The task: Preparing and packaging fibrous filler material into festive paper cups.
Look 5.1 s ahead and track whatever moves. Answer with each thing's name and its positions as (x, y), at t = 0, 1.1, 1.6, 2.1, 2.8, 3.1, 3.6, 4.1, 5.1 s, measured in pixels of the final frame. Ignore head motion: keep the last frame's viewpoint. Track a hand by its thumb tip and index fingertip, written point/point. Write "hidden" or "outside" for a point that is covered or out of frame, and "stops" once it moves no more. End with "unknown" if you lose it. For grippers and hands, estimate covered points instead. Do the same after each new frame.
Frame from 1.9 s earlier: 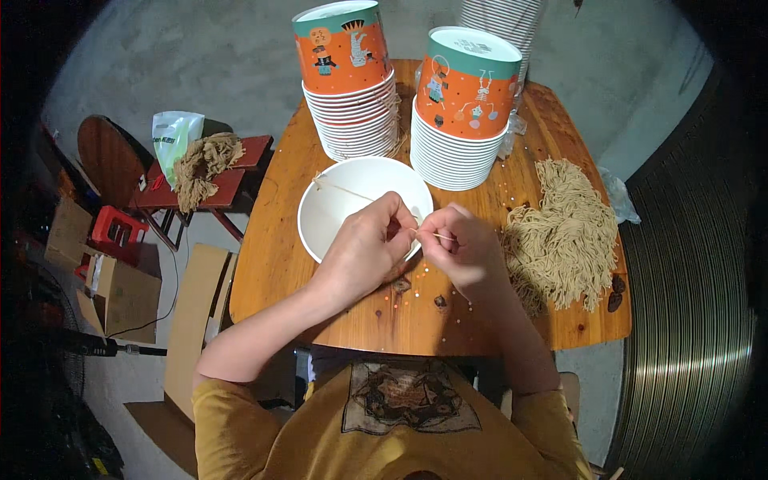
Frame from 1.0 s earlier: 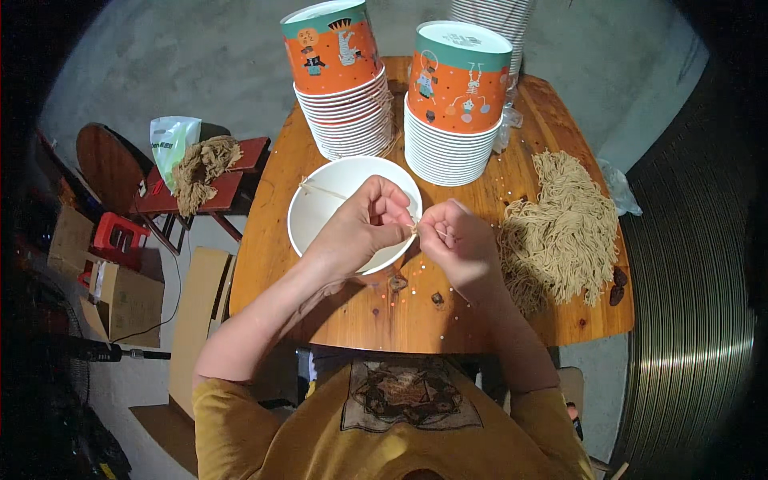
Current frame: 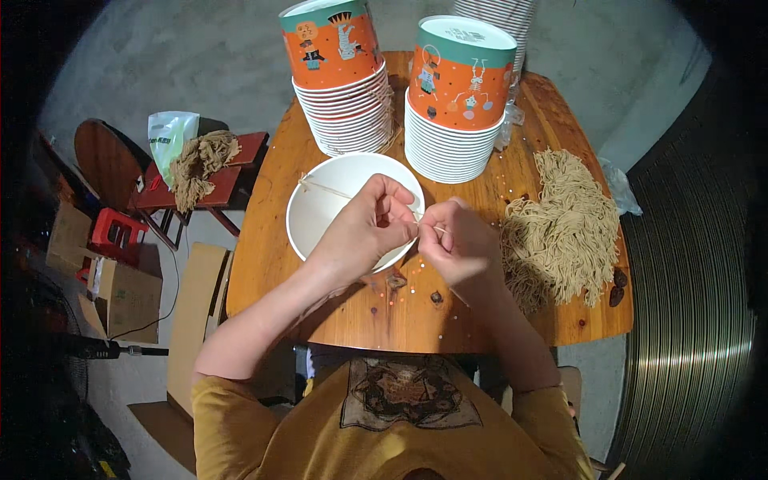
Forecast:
piece of jute twine: (348, 197) (353, 202) (352, 198) (351, 197) (359, 203) (360, 203) (361, 199) (383, 192) (353, 201)
left hand: (413, 230)/(407, 203) (414, 228)/(406, 207) (406, 229)/(403, 211) (411, 229)/(404, 211) (406, 235)/(403, 227) (405, 234)/(400, 234) (404, 229)/(395, 229) (401, 264)/(377, 253) (384, 244)/(372, 255)
right hand: (428, 231)/(433, 224) (426, 227)/(427, 220) (425, 222)/(424, 237) (427, 222)/(425, 230) (432, 225)/(432, 223) (434, 223)/(434, 223) (427, 239)/(434, 227) (444, 228)/(440, 219) (379, 221)/(379, 214)

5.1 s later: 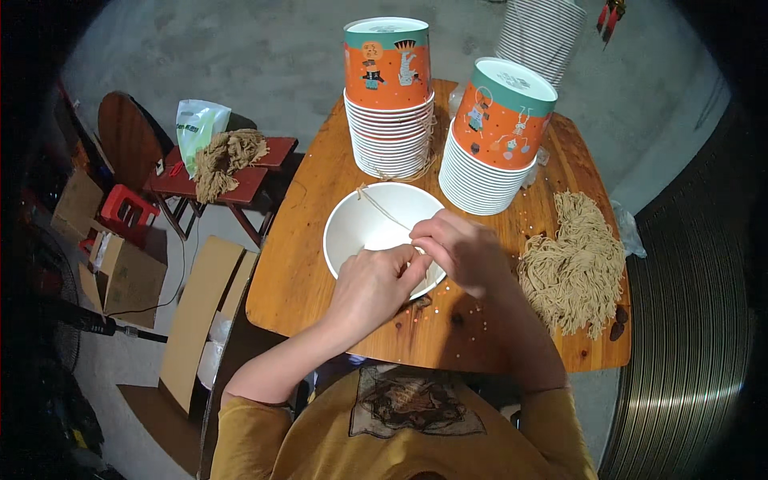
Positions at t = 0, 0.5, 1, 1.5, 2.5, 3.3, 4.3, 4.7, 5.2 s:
orange Halloween paper bucket: (383, 235) (392, 232) (399, 234) (413, 235) (422, 238) (428, 239) (428, 240) (431, 241) (432, 227)
piece of jute twine: (397, 221) (411, 214) (412, 214) (422, 214) (433, 237) (439, 236) (440, 242) (443, 246) (412, 215)
left hand: (422, 263)/(407, 273) (419, 280)/(407, 281) (426, 298)/(425, 279) (424, 303)/(422, 289) (403, 188)/(416, 177) (404, 190)/(413, 179) (418, 191)/(420, 184) (420, 192)/(420, 187) (403, 184)/(415, 178)
right hand: (419, 242)/(420, 235) (428, 222)/(429, 215) (425, 223)/(428, 218) (417, 236)/(423, 237) (418, 196)/(433, 201) (421, 195)/(426, 213) (427, 206)/(435, 209) (428, 209)/(436, 208) (445, 253)/(448, 234)

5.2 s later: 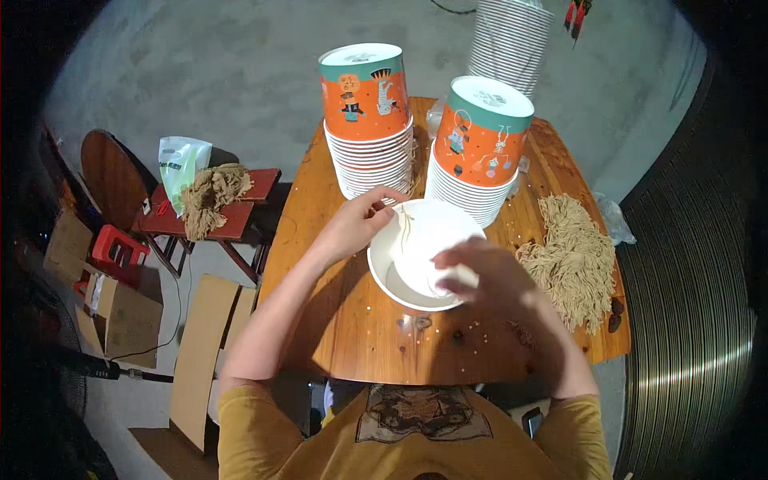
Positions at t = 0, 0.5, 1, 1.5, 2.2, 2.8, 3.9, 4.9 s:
orange Halloween paper bucket: (425, 254) (421, 251) (429, 224) (343, 55) (373, 55) (366, 86) stops
orange Halloween paper bucket: (482, 132) (482, 132) (482, 132) (482, 132) (482, 132) (481, 133) (543, 93) (406, 242)
piece of jute twine: (403, 242) (398, 257) (381, 219) (361, 174) (367, 142) hidden hidden hidden
left hand: (391, 213)/(402, 206) (380, 219)/(395, 213) (311, 245)/(339, 217) (280, 79)/(306, 57) (314, 64)/(311, 80) (328, 166)/(332, 170) (467, 195)/(445, 145) (389, 310)/(416, 287)
right hand: (440, 279)/(440, 259) (428, 313)/(431, 297) (449, 156)/(423, 165) (434, 91)/(410, 81) (413, 85)/(406, 98) (484, 108)/(495, 96) (637, 93)/(636, 93) (536, 278)/(538, 273)

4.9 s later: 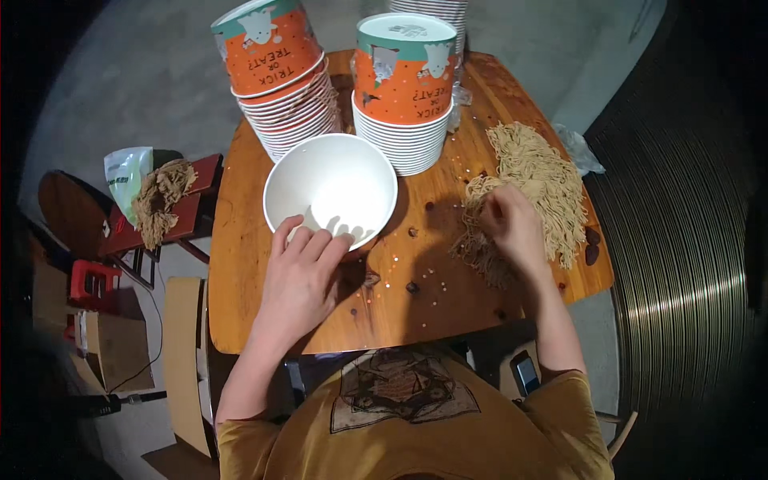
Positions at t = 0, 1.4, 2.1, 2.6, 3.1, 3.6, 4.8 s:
orange Halloween paper bucket: (331, 196) (323, 197) (324, 206) (306, 206) (318, 203) (329, 203) (329, 204)
piece of jute twine: hidden (429, 267) (375, 215) (369, 230) (356, 225) (357, 224) (371, 204)
left hand: (324, 272)/(345, 242) (317, 258)/(325, 219) (301, 211)/(312, 196) (286, 202)/(293, 183) (308, 215)/(313, 196) (325, 217)/(331, 197) (338, 222)/(349, 187)
right hand: (489, 211)/(491, 206) (358, 310)/(360, 303) (381, 219)/(385, 215) (350, 230)/(356, 220) (362, 229)/(366, 220) (364, 225)/(367, 215) (366, 208)/(373, 195)

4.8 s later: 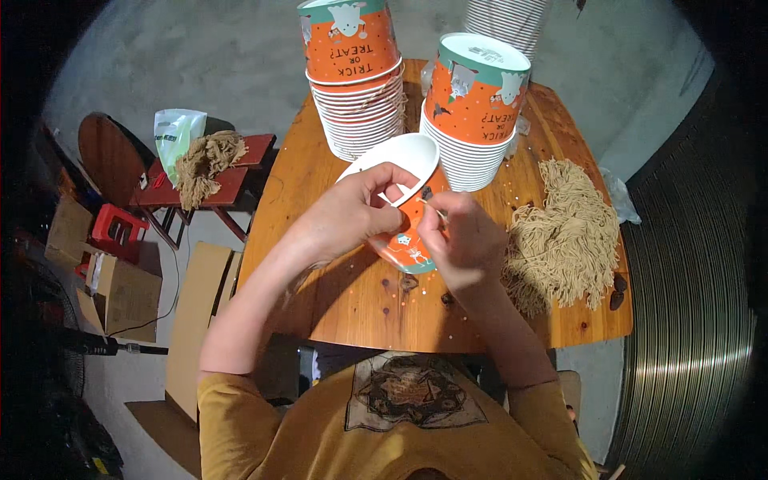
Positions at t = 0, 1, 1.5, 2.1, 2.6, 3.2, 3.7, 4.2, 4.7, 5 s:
piece of jute twine: (434, 211) (462, 224) (469, 217) (469, 211) (469, 218) stops
left hand: (401, 221)/(415, 190) (446, 216)/(450, 203) (473, 199)/(470, 202) (463, 214)/(462, 220) (462, 217)/(464, 220) (456, 230)/(459, 210) (454, 218)/(455, 201) (446, 217)/(445, 208) (451, 213)/(447, 214) (450, 212)/(448, 215)
right hand: (428, 214)/(440, 203) (469, 235)/(479, 226) (477, 223)/(478, 229) (468, 199)/(469, 203) (465, 223)/(472, 226) (484, 211)/(475, 214) (461, 218)/(468, 217) stops

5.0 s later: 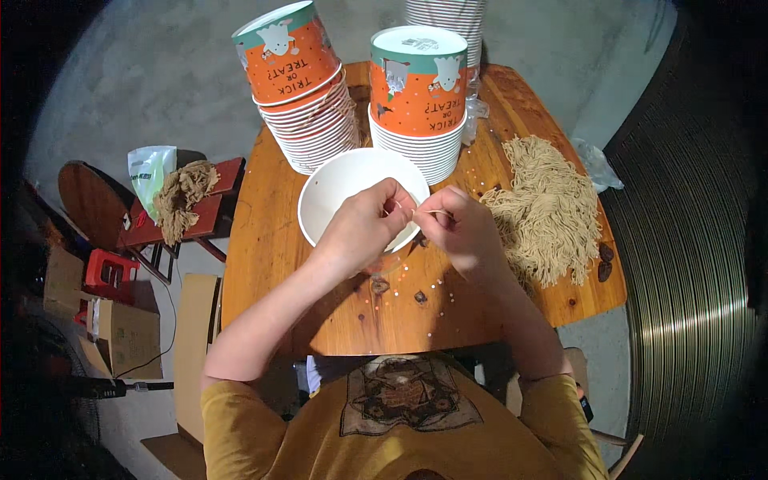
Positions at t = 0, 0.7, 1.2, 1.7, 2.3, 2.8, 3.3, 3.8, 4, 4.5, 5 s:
left hand: (405, 210)/(404, 212) (407, 211)/(407, 216) (409, 213)/(408, 199) (411, 213)/(408, 190) (406, 213)/(412, 206) (409, 213)/(406, 212) (406, 210)/(408, 208) (413, 213)/(412, 198) stops

